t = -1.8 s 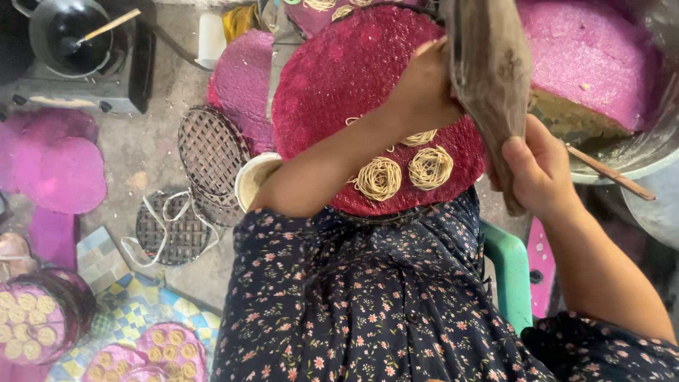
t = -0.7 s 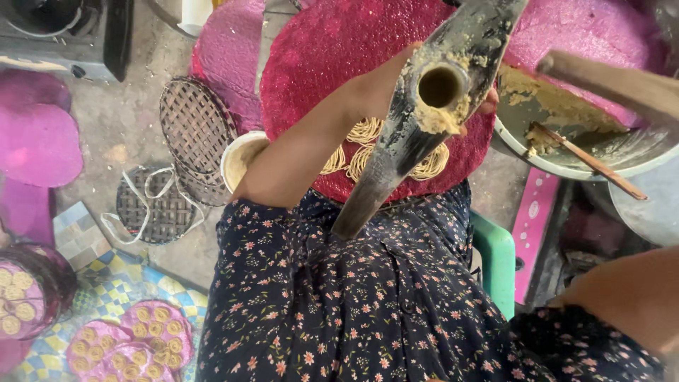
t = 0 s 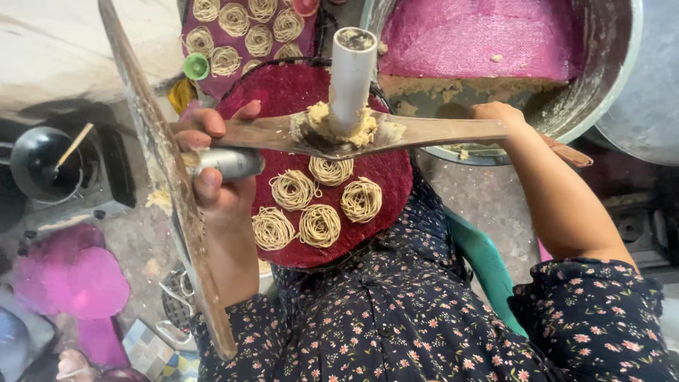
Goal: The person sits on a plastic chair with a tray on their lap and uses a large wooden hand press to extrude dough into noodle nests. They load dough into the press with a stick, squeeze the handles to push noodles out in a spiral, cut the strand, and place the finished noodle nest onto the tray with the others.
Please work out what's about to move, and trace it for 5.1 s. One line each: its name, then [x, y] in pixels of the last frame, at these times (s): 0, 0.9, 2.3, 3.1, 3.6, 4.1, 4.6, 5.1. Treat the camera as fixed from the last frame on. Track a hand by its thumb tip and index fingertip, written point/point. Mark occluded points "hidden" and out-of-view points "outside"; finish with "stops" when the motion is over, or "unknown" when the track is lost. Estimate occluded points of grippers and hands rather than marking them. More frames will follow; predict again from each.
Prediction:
wooden press half with metal barrel: [170, 175] [44, 176] outside [4, 193] outside outside outside [318, 120]
wooden press half with white plunger: [345, 127] [273, 104] [220, 120] [254, 124] [277, 101] [238, 103] [213, 120] [378, 189]
wooden dough stick: [557, 149] hidden [533, 94] [675, 0] [553, 32] [516, 60] [474, 107] outside
pink plastic dough cover sheet: [480, 40] outside hidden outside stops
left hand: [214, 173]/[202, 143] [85, 164]/[85, 135] [21, 187]/[20, 154] [58, 178]/[48, 145] [77, 144]/[57, 110] [15, 168]/outside outside [329, 139]/[339, 101]
right hand: [471, 123]/[476, 118] [453, 55]/[446, 41] unknown

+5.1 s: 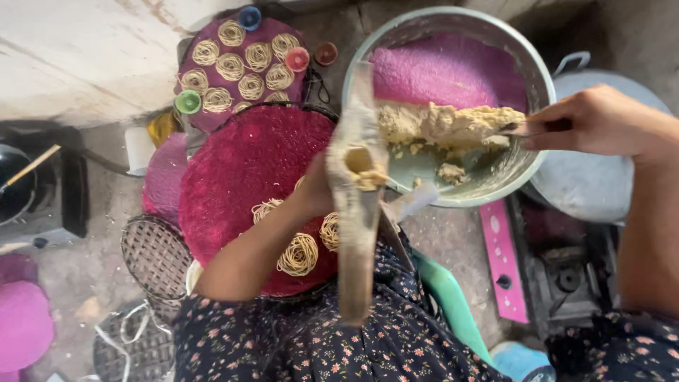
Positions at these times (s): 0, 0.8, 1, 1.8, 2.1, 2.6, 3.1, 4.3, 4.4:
wooden press half with metal barrel: [359, 170] [427, 130] [432, 117] [422, 132] [425, 126] [432, 133] [415, 123] [423, 125] [410, 115]
wooden press half with white plunger: [393, 218] [452, 175] [460, 166] [449, 180] [452, 175] [431, 187] [445, 172] [452, 161] [443, 155]
wooden dough stick: [546, 126] [581, 83] [601, 53] [567, 35] [599, 30] [539, 49] [601, 33] [477, 126] [506, 132]
left hand: [365, 182]/[372, 160] [421, 142]/[417, 132] [423, 133]/[419, 118] [417, 140]/[413, 135] [415, 137]/[412, 122] [421, 140]/[415, 138] [407, 126]/[405, 114] [408, 129]/[402, 118] [399, 124]/[397, 114]
right hand: [529, 149]/[526, 128] [527, 115]/[501, 103] [584, 55]/[602, 46] [506, 78]/[525, 69] [561, 52]/[573, 33] [468, 109]/[480, 95] [570, 50]/[583, 18] [484, 122]/[486, 129] [500, 124]/[508, 126]

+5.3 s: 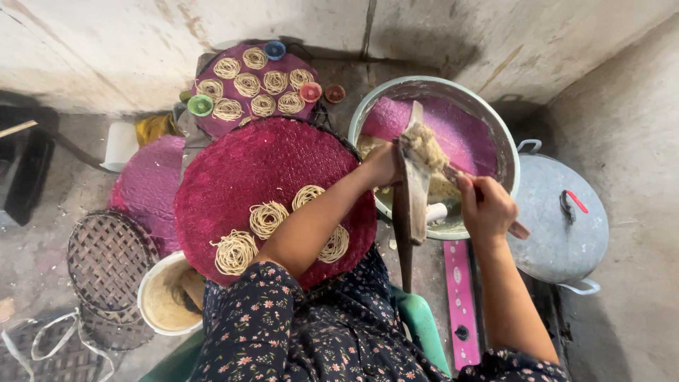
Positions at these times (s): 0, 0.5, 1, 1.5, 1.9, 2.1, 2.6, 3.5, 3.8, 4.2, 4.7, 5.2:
wooden press half with metal barrel: [414, 159] [398, 162] [413, 161] [336, 136] [349, 207] [350, 197] [279, 220] [213, 277] [233, 279] [240, 281] [289, 219] [336, 257]
wooden press half with white plunger: [405, 215] [410, 223] [406, 215] [408, 222] [441, 209] [426, 204] [317, 219] [156, 285] [178, 287] [186, 280] [322, 201] [373, 217]
wooden dough stick: [472, 189] [474, 190] [497, 188] [459, 217] stops
round tray with crimson liner: [276, 204] [276, 204] [276, 204] [276, 204] [276, 204] [276, 204] [276, 204] [308, 194] [310, 195] [315, 190] [286, 200] [286, 200]
left hand: [402, 169]/[401, 165] [401, 168]/[405, 157] [404, 164]/[401, 159] [366, 173]/[378, 148] [366, 219]/[373, 181] [355, 212]/[361, 177] [312, 236]/[306, 208] [219, 257]/[209, 236] [234, 260]/[222, 238] [241, 257]/[228, 235] [303, 237]/[283, 213] [279, 189]/[282, 133]
right hand: [464, 177]/[471, 183] [471, 181]/[477, 186] [491, 178]/[496, 179] [459, 213]/[417, 207] [441, 239]/[430, 181] [396, 235]/[445, 171] [368, 219]/[369, 153] [372, 260]/[363, 264] [395, 232]/[387, 237] [395, 239]/[392, 242] [393, 283]/[359, 270] [447, 272]/[375, 274]

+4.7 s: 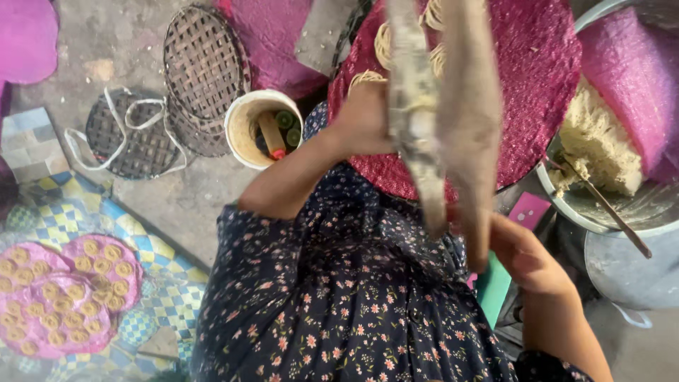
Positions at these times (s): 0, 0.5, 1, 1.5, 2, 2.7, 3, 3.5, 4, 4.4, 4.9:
wooden press half with metal barrel: [416, 117] [466, 195] [443, 157] [450, 175] [428, 171] [437, 157] [467, 150] [489, 158] [481, 161] [373, 116] [326, 177]
wooden press half with white plunger: [472, 117] [556, 179] [490, 152] [503, 185] [484, 192] [484, 182] [510, 172] [533, 174] [527, 178] [415, 126] [280, 137]
left hand: [420, 145]/[412, 105] [470, 81]/outside outside/[443, 21] [398, 11]/[437, 54] [366, 24]/[419, 74] [422, 144]/[421, 145] [404, 180]/[408, 148] [352, 154]/[346, 144] [354, 144]/[377, 143] [396, 147]/[394, 113] [340, 135]/[334, 104]
right hand: [512, 256]/[459, 212] [588, 282]/[470, 222] [523, 230]/[481, 200] [537, 265]/[508, 233] [519, 276]/[498, 245] [492, 269]/[485, 232] [501, 257]/[492, 223] [517, 256]/[503, 229] [510, 260]/[496, 229] [441, 214]/[423, 180] [413, 182]/[418, 178]

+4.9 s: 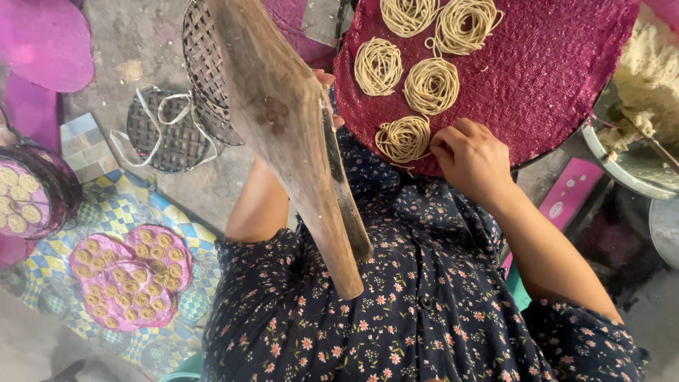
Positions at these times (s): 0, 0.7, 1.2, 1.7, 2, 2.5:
wooden press half with metal barrel: [331, 154] [372, 191] [426, 72] [514, 141] [520, 109] [509, 134]
wooden press half with white plunger: [276, 115] [325, 135] [482, 80] [580, 140] [574, 107] [563, 147]
left hand: [341, 105]/[332, 70] [365, 105]/[353, 65] [451, 103]/[446, 56] outside outside outside
right hand: [434, 150]/[439, 146] [436, 179]/[443, 172] [619, 171]/[615, 108] [617, 230]/[544, 197] [601, 184]/[571, 192] [596, 226]/[577, 222]

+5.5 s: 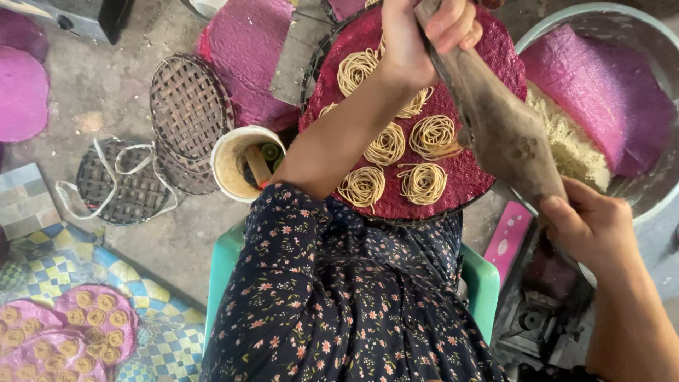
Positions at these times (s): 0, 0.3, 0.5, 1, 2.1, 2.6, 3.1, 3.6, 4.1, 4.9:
wooden press half with metal barrel: [467, 127] [439, 112] [434, 137] [445, 129] [467, 87] [510, 163] [474, 105] [424, 24] [404, 75] [385, 113]
wooden press half with white plunger: [507, 133] [477, 118] [466, 144] [483, 143] [502, 82] [627, 151] [603, 133] [582, 117] [509, 168] [478, 184]
wooden dough stick: [588, 209] [588, 209] [588, 209] [588, 209] [588, 209] [588, 209] [588, 209] [569, 217] [637, 196] [615, 231]
right hand: [545, 195]/[542, 182] [514, 178]/[514, 161] [502, 199]/[500, 184] [514, 204]/[508, 193] [513, 149]/[501, 142] [543, 160]/[566, 150] unknown

